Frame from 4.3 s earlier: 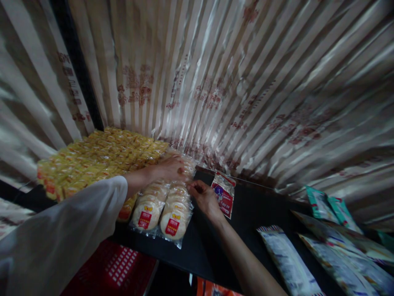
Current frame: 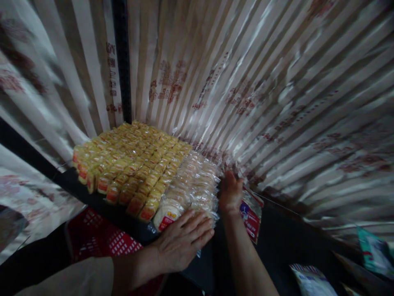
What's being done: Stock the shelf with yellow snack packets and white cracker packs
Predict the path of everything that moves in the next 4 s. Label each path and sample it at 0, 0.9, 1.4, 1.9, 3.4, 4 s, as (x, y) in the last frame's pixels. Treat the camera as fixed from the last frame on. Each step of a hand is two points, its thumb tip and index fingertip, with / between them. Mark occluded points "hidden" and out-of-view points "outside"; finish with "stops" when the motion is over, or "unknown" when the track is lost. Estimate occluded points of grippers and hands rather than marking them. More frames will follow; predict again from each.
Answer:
white rice cracker pack with red label: (194, 237) (194, 237) (194, 237) (194, 237) (193, 247) (192, 234)
right hand: (243, 179)/(228, 170) outside outside outside (205, 268)/(205, 249) (201, 251)/(208, 231)

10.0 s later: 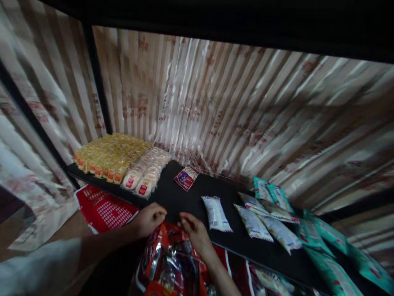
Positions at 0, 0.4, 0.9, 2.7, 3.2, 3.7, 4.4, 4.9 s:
red, blue and white snack packet: (187, 177) (186, 173) (195, 182) (197, 184) stops
shiny red foil snack packet: (174, 267) (174, 267) (174, 267) (209, 267) (205, 263) (205, 260) (205, 260) hidden
orange snack packet: hidden (178, 232) (178, 232) (178, 232) (172, 259) (171, 219) (180, 187) (182, 166)
right hand: (181, 218)/(176, 216) (187, 185)/(186, 181) (195, 199)/(194, 193) (224, 292)/(222, 290) (209, 281)/(218, 263) (176, 235)/(172, 238) (187, 186)/(186, 189) (189, 168)/(187, 171)

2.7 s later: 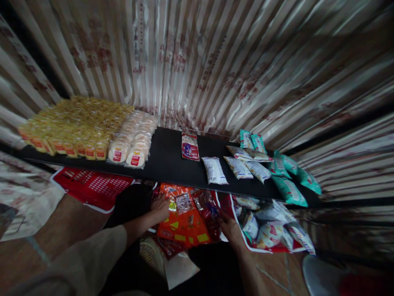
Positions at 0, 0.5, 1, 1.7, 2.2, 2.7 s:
orange snack packet: (180, 215) (179, 212) (180, 187) (180, 155) (175, 130) (168, 130)
left hand: (166, 210)/(170, 201) (172, 208)/(174, 204) (178, 169)/(176, 172) (175, 157)/(177, 153) (176, 140)/(172, 134) (173, 140)/(167, 134)
right hand: (218, 217)/(216, 216) (208, 215)/(214, 202) (183, 196)/(178, 198) (185, 149)/(183, 151) (182, 130)/(179, 134) unknown

